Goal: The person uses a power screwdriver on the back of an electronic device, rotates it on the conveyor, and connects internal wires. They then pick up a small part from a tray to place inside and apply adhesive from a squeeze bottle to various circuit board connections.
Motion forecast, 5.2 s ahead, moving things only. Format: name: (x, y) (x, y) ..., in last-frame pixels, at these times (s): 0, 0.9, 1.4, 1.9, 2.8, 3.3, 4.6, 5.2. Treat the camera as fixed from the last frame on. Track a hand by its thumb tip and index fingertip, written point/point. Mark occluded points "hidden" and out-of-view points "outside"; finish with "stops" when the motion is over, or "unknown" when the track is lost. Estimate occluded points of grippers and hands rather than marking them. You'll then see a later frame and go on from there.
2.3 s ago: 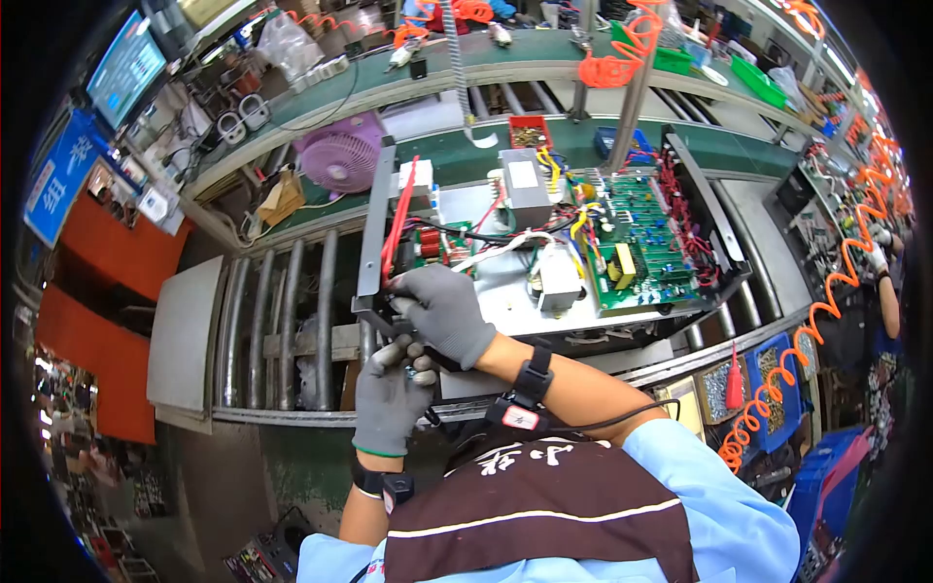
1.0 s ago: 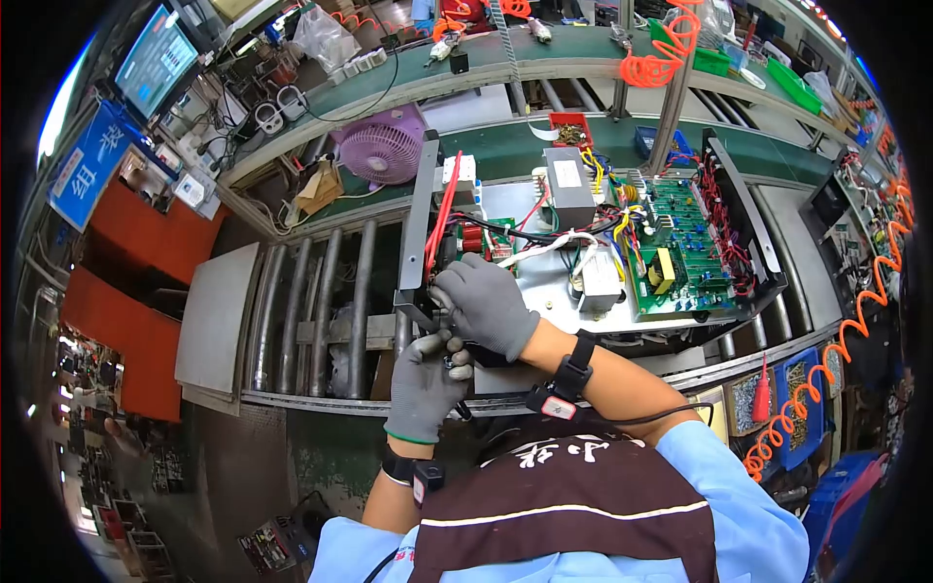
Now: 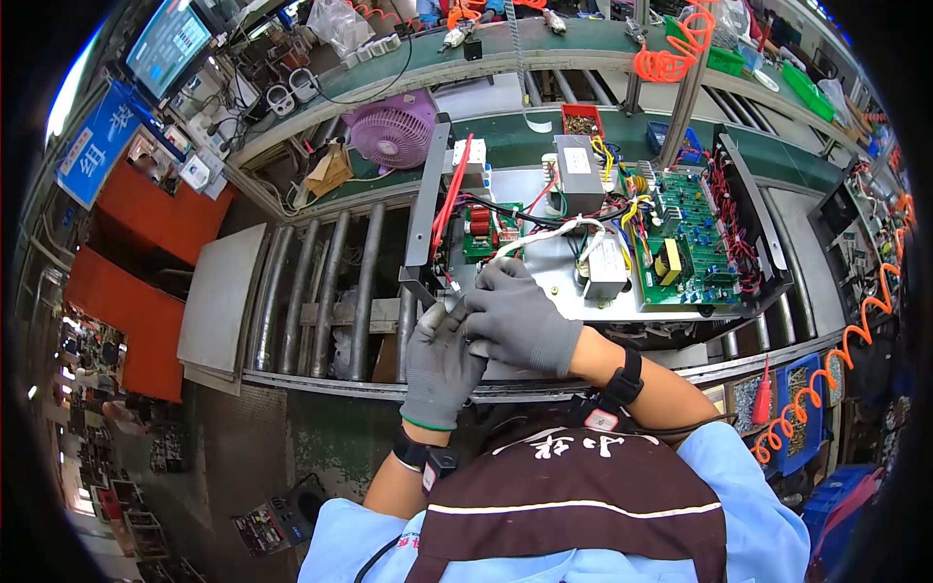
left hand: (442, 314)/(464, 299) (444, 317)/(452, 322) (442, 316)/(454, 319) (443, 314)/(454, 319) (446, 315)/(444, 325) (446, 315)/(459, 315) (437, 313)/(464, 303) (418, 312)/(462, 297)
right hand: (480, 349)/(476, 333) (451, 255)/(454, 242) (447, 262)/(454, 248) (445, 259)/(455, 254) (444, 258)/(451, 247) (465, 277)/(459, 262) (481, 303)/(472, 293) (470, 327)/(471, 315)

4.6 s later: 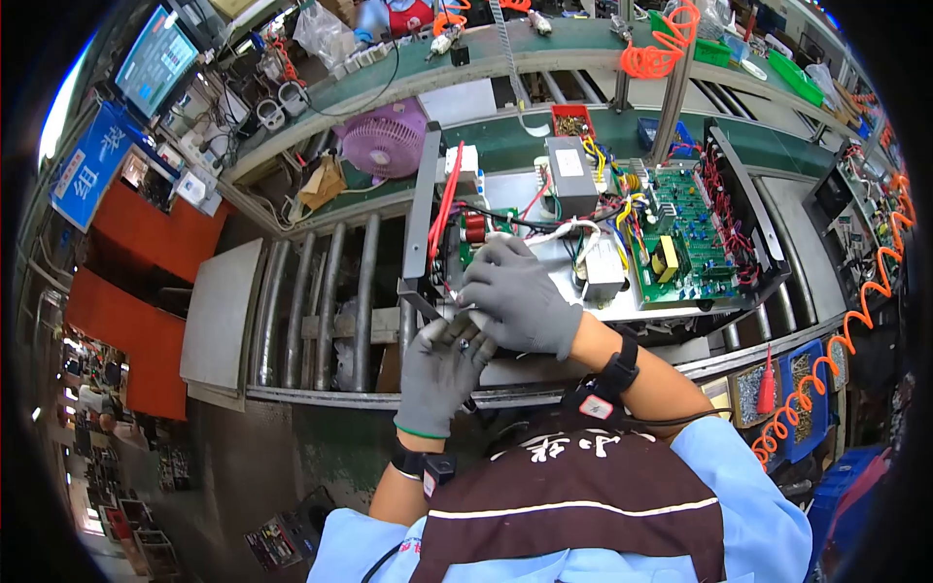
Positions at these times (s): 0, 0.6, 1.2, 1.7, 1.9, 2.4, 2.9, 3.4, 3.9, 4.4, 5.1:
left hand: (437, 322)/(464, 311) (418, 322)/(462, 305) (429, 303)/(426, 316) (429, 303)/(424, 313) (430, 304)/(425, 308) (436, 305)/(425, 315) (436, 304)/(424, 318) (437, 306)/(425, 317) (438, 305)/(425, 316) (429, 303)/(419, 315) (464, 237)/(383, 209)
right hand: (480, 310)/(472, 301) (471, 335)/(471, 323) (444, 254)/(448, 243) (444, 257)/(450, 247) (449, 264)/(447, 248) (448, 259)/(449, 251) (450, 256)/(454, 242) (447, 258)/(453, 250) (446, 254)/(451, 250) (468, 275)/(458, 266) (551, 128)/(524, 119)

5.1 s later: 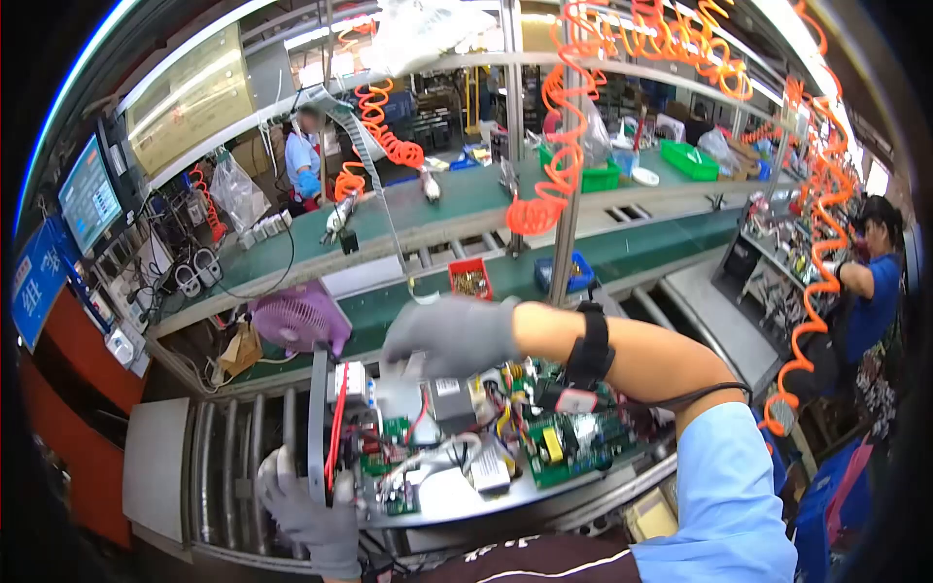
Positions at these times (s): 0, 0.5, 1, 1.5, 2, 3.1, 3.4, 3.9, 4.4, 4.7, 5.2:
silver pneumatic screwdriver: (510, 178) (507, 176) (509, 207) (429, 440) (400, 487) (409, 465) (413, 473) (411, 477) (411, 491) (418, 484) (527, 219)
left hand: (352, 474)/(280, 451) (349, 464)/(289, 455) (339, 469)/(292, 449) (347, 440)/(418, 437) (394, 486)/(430, 486) (344, 489)/(291, 483) (343, 498)/(297, 484) (338, 491)/(297, 483) (338, 506)/(299, 480) (340, 515)/(295, 478) (343, 473)/(334, 440)
right hand: (411, 374)/(389, 361) (503, 190)/(512, 175) (535, 198)/(535, 210) (569, 411)/(524, 401) (498, 486)/(439, 450) (451, 481)/(392, 449) (461, 488)/(404, 454) (464, 486)/(394, 466) (458, 493)/(394, 475) (461, 489)/(396, 479) (541, 252)/(522, 219)

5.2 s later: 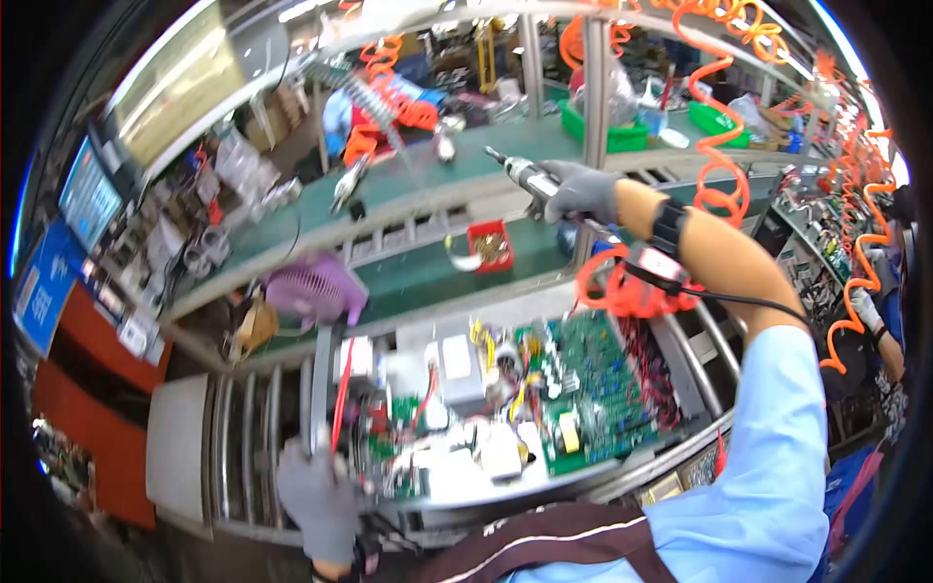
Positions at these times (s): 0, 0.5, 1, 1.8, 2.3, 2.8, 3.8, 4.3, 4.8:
silver pneumatic screwdriver: (536, 181) (523, 129) (562, 175) (562, 175) hidden hidden hidden hidden hidden
red adhesive squeeze bottle: (720, 461) (720, 461) (720, 461) (729, 461) (735, 461) (718, 508) (441, 486) (447, 486) (448, 483)
left hand: (336, 462)/(325, 431) (352, 463)/(346, 436) (379, 444)/(375, 447) (388, 433)/(383, 436) (375, 480)/(380, 461) (336, 505)/(340, 440) (343, 508)/(309, 444) (343, 506)/(314, 444) (347, 486)/(293, 453)
right hand: (552, 219)/(532, 181) (527, 147)/(518, 135) (621, 247)/(586, 215) (717, 473)/(735, 459) (728, 469)/(733, 471) (733, 525)/(723, 505) (428, 487)/(447, 466) (429, 489)/(451, 471) (428, 492)/(453, 474)

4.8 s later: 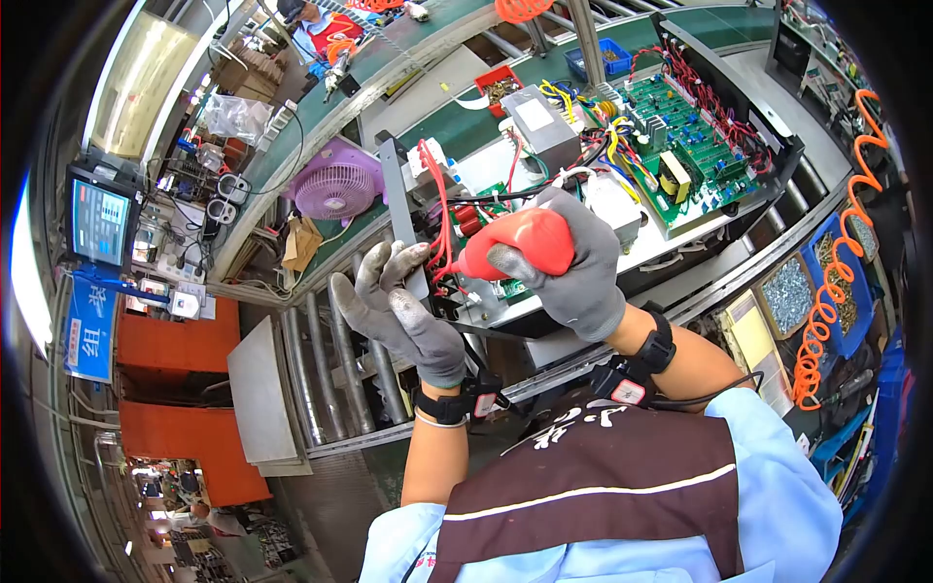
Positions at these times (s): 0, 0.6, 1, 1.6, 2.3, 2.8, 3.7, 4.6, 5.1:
red adhesive squeeze bottle: (513, 245) (510, 243) (596, 211) (630, 266) (621, 250) (621, 242) (609, 241) (613, 279) (529, 353)
left hand: (397, 294)/(330, 273) (397, 293)/(333, 271) (409, 307)/(393, 232) (446, 291)/(450, 265) (444, 286)/(453, 255) (440, 284)/(451, 253) (435, 281)/(448, 255) (434, 279)/(446, 259) (430, 286)/(436, 262)
right hand: (491, 260)/(515, 231) (492, 252)/(516, 229) (609, 200)/(614, 186) (636, 262)/(650, 247) (623, 245)/(634, 233) (628, 235)/(634, 228) (606, 238)/(627, 227) (609, 282)/(631, 258) (539, 364)/(524, 350)

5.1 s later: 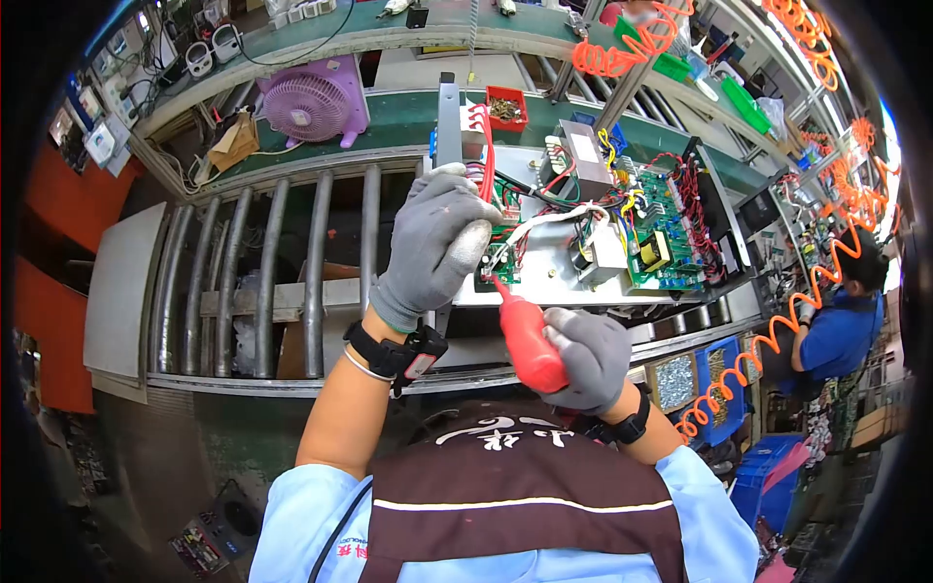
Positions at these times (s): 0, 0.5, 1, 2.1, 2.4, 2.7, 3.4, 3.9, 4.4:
red adhesive squeeze bottle: (529, 340) (541, 238) (499, 206) (522, 204) (529, 199) (628, 184) (719, 330) (676, 305) (656, 306)
left hand: (487, 234)/(494, 215) (428, 203)/(465, 153) (418, 193)/(442, 141) (419, 195)/(443, 138) (430, 197)/(442, 136) (429, 204)/(443, 140) (472, 234)/(485, 216) (476, 240)/(491, 215) (477, 241)/(490, 215)
right hand: (536, 354)/(550, 332) (521, 238)/(561, 221) (470, 219)/(509, 183) (498, 213)/(543, 194) (501, 213)/(541, 178) (655, 160)/(642, 151) (737, 338)/(724, 322) (668, 314)/(695, 301) (650, 329)/(668, 305)

